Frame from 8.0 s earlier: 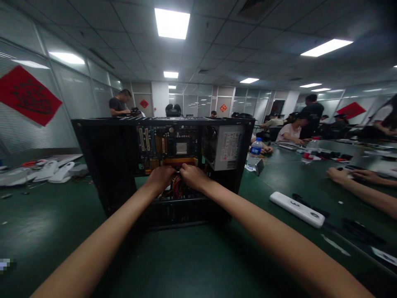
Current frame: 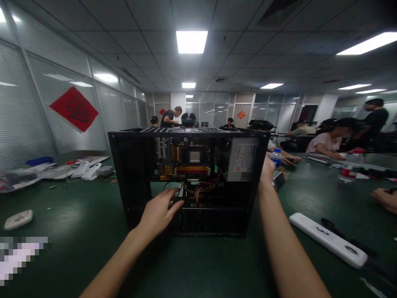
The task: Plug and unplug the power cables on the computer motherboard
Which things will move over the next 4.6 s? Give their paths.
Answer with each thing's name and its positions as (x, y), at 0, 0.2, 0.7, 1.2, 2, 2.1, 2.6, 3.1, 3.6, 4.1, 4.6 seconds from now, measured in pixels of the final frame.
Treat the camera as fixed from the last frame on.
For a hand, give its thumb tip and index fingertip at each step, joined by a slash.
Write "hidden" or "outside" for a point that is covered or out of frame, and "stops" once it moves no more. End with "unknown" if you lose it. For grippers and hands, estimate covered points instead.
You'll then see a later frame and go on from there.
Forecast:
multicolored power cable bundle with connector: (195, 191) (195, 191) (191, 192) (190, 189) (189, 188) (190, 186) (190, 185) (189, 192) (189, 184) (191, 185) (192, 187)
left hand: (183, 201)/(180, 192) (187, 203)/(193, 197) (192, 186)/(193, 188) (182, 187)/(189, 182) (187, 180)/(187, 175) (187, 180)/(188, 174) (186, 177)/(191, 170) (185, 186)/(190, 180) (180, 174)/(177, 170) (185, 182)/(187, 182) (187, 182)/(188, 183)
right hand: (268, 147)/(264, 153) (290, 134)/(282, 144) (189, 180)/(190, 179) (191, 181)/(189, 176) (191, 178)/(192, 174) (192, 177)/(192, 173) (194, 172)/(191, 167) (196, 182)/(188, 177) (204, 179)/(197, 175) (203, 181)/(199, 180) (202, 182)/(199, 180)

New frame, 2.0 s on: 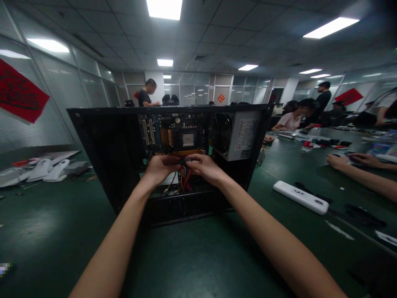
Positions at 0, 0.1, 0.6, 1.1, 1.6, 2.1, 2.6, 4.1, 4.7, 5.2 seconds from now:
left hand: (181, 166)/(180, 160) (181, 166)/(181, 160) (180, 163)/(184, 155) (179, 172)/(183, 166) (172, 161)/(169, 157) (178, 168)/(180, 168) (180, 168)/(180, 170) (181, 167)/(181, 169) (181, 169)/(180, 169) (184, 169)/(177, 171)
right hand: (186, 163)/(185, 159) (186, 162)/(186, 158) (188, 157)/(183, 152) (191, 167)/(182, 163) (197, 163)/(190, 160) (197, 165)/(192, 165) (196, 167)/(192, 165) (191, 169)/(190, 169) stops

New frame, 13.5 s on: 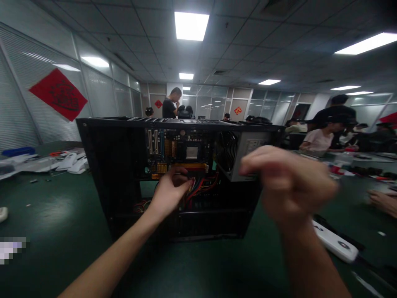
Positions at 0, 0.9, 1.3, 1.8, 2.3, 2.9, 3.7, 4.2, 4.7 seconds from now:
left hand: (193, 181)/(187, 173) (184, 176)/(190, 169) (186, 176)/(191, 175) (182, 182)/(184, 182) (181, 182)/(182, 184) stops
right hand: (241, 169)/(229, 175) (198, 175)/(185, 169) (198, 174)/(191, 173) (200, 182)/(197, 180) (199, 184)/(196, 182) (198, 185)/(196, 181) (198, 185)/(194, 182) (193, 180)/(190, 180) (193, 181)/(190, 181)

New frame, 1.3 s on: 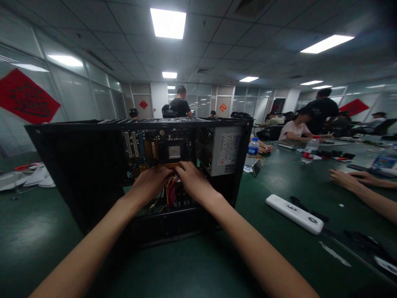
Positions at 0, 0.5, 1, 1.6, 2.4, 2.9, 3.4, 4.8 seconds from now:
left hand: (170, 177)/(175, 176) (167, 183)/(171, 183) (166, 184)/(168, 185) (167, 183)/(169, 183) (167, 182)/(167, 184) (168, 182)/(167, 184) (167, 181)/(166, 184) (170, 181)/(172, 184)
right hand: (182, 175)/(176, 174) (186, 182)/(183, 180) (185, 184)/(183, 182) (184, 184)/(182, 182) (184, 185)/(180, 183) (179, 180)/(176, 181) (179, 181)/(177, 182) (183, 178)/(182, 180)

